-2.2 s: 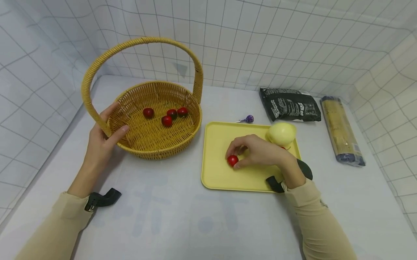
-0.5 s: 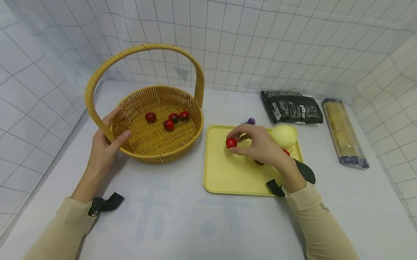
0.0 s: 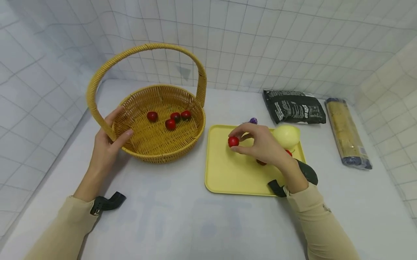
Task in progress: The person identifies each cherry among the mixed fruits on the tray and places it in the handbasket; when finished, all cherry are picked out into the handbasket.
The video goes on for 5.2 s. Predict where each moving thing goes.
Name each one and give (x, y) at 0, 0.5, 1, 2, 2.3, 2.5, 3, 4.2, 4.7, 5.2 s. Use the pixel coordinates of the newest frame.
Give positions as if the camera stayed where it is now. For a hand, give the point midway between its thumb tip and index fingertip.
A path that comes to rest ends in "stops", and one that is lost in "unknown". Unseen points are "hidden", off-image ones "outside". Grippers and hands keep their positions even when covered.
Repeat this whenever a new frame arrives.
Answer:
bright red cherry: (233, 142) (234, 142) (229, 134) (184, 109) (183, 113) (177, 115) (136, 137) stops
right hand: (224, 144) (224, 143) (217, 135) (175, 108) (175, 114) (171, 115) (170, 117) (173, 119) (203, 124) (241, 122)

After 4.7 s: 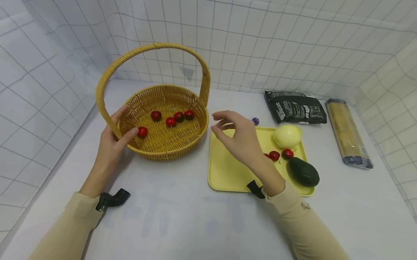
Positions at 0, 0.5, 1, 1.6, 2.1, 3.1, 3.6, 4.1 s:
dark red cherry with stem: (264, 158) (264, 158) (264, 158) (264, 158) (264, 158) (258, 156) (256, 150) (249, 149)
right hand: (206, 122) (244, 121) (258, 127) (254, 148) (256, 156) (251, 158) (249, 153) (241, 151)

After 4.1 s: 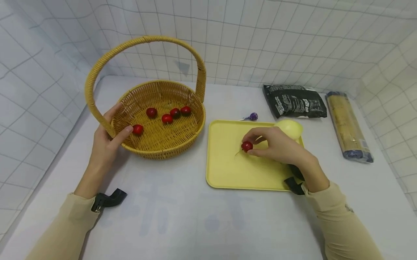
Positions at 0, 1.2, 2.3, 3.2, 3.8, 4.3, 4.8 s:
dark red cherry with stem: (247, 146) (204, 120) (177, 117) (193, 129) stops
right hand: (239, 149) (195, 124) (167, 120) (172, 111) (189, 114) (217, 126) (239, 136)

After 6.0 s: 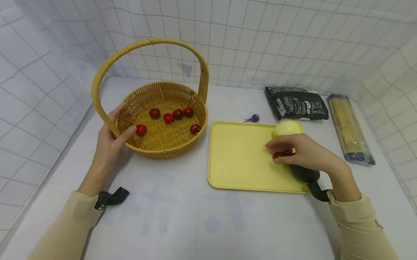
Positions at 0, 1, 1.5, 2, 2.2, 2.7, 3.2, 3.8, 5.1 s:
dark red cherry with stem: (278, 156) (267, 162) (254, 162) (255, 161) (256, 163) (255, 163) (253, 164) (234, 142) (170, 116)
right hand: (264, 156) (255, 160) (245, 158) (245, 164) (245, 166) (245, 166) (242, 167) (224, 145) (161, 118)

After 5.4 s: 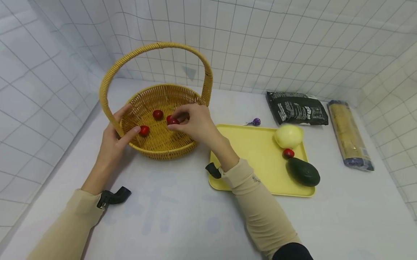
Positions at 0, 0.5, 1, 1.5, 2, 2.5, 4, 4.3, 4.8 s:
dark red cherry with stem: (174, 122) (171, 125) (148, 138) stops
red cherry with dark patch: (288, 154) (288, 154) (288, 154) (288, 154) (288, 154) hidden (283, 153) (273, 156) (263, 160)
right hand: (164, 125) (162, 125) (164, 120) (188, 127) (222, 135) (249, 138) (280, 154) (269, 157) (257, 162)

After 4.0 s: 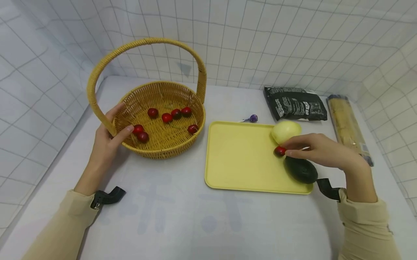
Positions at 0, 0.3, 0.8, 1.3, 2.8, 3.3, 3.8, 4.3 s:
red cherry with dark patch: (280, 151) (269, 154) (259, 158) (244, 158) (235, 162) (234, 158) (230, 145) (214, 129)
right hand: (277, 152) (266, 155) (253, 161) (239, 162) (227, 166) (226, 163) (221, 149) (206, 134)

